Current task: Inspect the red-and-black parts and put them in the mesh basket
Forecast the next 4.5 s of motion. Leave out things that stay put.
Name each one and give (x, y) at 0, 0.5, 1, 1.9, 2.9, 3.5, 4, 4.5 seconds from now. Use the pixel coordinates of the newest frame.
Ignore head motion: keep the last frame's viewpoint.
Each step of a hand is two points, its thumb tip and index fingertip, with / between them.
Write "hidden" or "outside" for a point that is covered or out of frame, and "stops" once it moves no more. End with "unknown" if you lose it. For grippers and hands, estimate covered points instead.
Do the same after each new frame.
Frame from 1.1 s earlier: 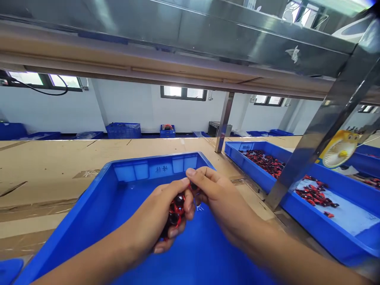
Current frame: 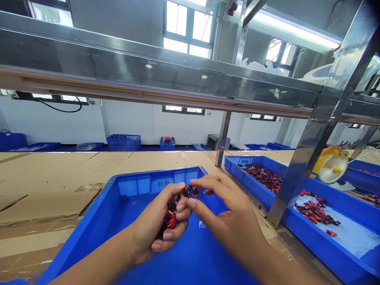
handful of red-and-black parts: (172, 214) (166, 220) (178, 224) (176, 222) (173, 217) (174, 221) (174, 222) (180, 231)
left hand: (184, 183)/(180, 210) (184, 186)/(175, 216) (185, 194)/(189, 210) (186, 208)/(199, 205) (183, 184)/(190, 205) (163, 176)/(187, 198) (166, 178)/(189, 204) (174, 188)/(190, 218)
right hand: (194, 200)/(191, 185) (190, 207)/(186, 188) (212, 178)/(200, 181) (209, 182)/(203, 195) (201, 185)/(198, 200) (175, 229)/(172, 208) (175, 235)/(176, 224) (179, 237)/(185, 231)

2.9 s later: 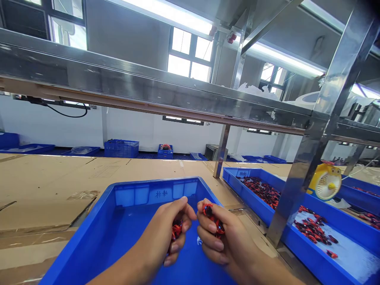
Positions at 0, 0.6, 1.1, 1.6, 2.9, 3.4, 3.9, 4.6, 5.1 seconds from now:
handful of red-and-black parts: (177, 230) (177, 235) (179, 235) (183, 246) (215, 226) (211, 220) (208, 233) (215, 247) (217, 235)
left hand: (187, 196)/(194, 218) (168, 186)/(191, 211) (172, 189)/(193, 217) (177, 199)/(193, 232) (178, 233)/(184, 199) (187, 230)/(194, 193) (183, 216)/(188, 188) (199, 209)/(194, 191) (195, 203)/(193, 195)
right hand: (205, 198)/(202, 213) (179, 243)/(175, 220) (180, 250)/(180, 237) (183, 252)/(189, 246) (199, 223)/(192, 220) (189, 216)/(187, 206) (190, 231)/(182, 217) (191, 246)/(183, 235) (206, 214)/(205, 229)

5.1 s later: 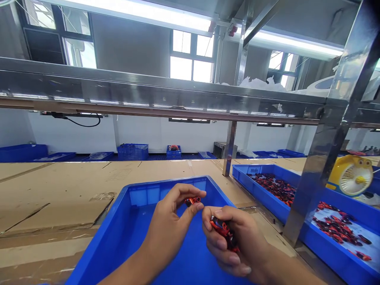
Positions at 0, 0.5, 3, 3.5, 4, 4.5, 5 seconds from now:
handful of red-and-black parts: (224, 233) (222, 235) (198, 246) hidden hidden hidden hidden
handful of red-and-black parts: hidden hidden hidden hidden hidden (164, 237) (156, 229)
left hand: (202, 202)/(200, 195) (204, 214)/(206, 210) unknown
right hand: (214, 212)/(212, 227) (209, 205)/(205, 231) (173, 246)/(185, 264) unknown

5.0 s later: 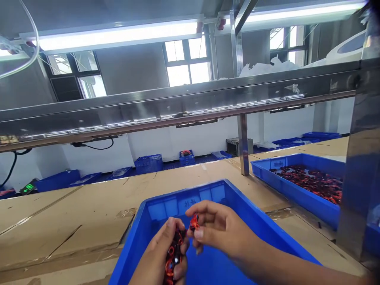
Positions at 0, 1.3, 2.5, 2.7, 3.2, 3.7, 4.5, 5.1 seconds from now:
handful of red-and-black parts: (174, 255) (175, 268) (182, 276) (183, 280) (180, 276) (184, 278) (179, 277) (172, 277)
left hand: (176, 214)/(186, 230) (182, 221)/(189, 244) (187, 231)/(195, 257) (187, 231)/(193, 265) (180, 222)/(195, 247) (187, 227)/(198, 253) (184, 230)/(192, 256) (180, 224)/(191, 255)
right hand: (194, 236)/(187, 219) (188, 268)/(189, 257) (190, 272)/(180, 261) (188, 277)/(186, 271) (201, 223)/(206, 239) (205, 233)/(208, 246) (193, 253)/(199, 254) outside/(188, 259)

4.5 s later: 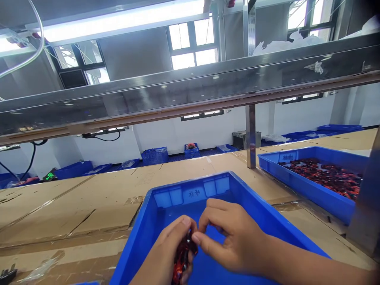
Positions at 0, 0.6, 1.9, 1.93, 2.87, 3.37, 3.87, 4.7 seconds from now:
handful of red-and-black parts: (183, 257) (177, 257) (167, 257) (168, 257) (186, 241) (181, 260) (181, 255) (191, 252)
left hand: (188, 216)/(195, 240) (185, 211)/(195, 238) (203, 272)/(202, 248) (201, 269)/(200, 246) (192, 247)/(209, 233) (194, 272)/(194, 274) (197, 256)/(203, 269) (218, 252)/(217, 247)
right hand: (196, 237)/(203, 238) (203, 267)/(192, 242) (200, 245)/(202, 239) (199, 246)/(202, 239) (202, 228)/(193, 212) (196, 254)/(182, 236) (203, 239)/(189, 235) (230, 254)/(219, 236)

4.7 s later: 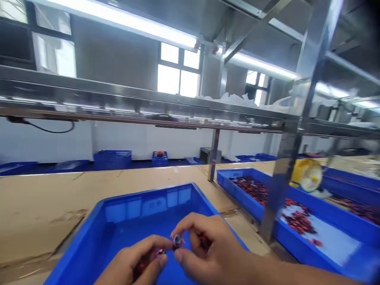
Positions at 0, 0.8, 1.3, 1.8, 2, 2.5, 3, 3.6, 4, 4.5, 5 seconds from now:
handful of red-and-black parts: (145, 263) (150, 279) outside outside (137, 284) (147, 281) (213, 273) outside (215, 274) (206, 272) outside
right hand: (182, 254)/(175, 240) (256, 211)/(257, 218) outside/(155, 272) (193, 269)/(183, 251) (192, 277)/(185, 257) (194, 277)/(186, 258) (204, 257)/(196, 271) outside/(173, 284) outside/(187, 273) outside/(168, 260) outside

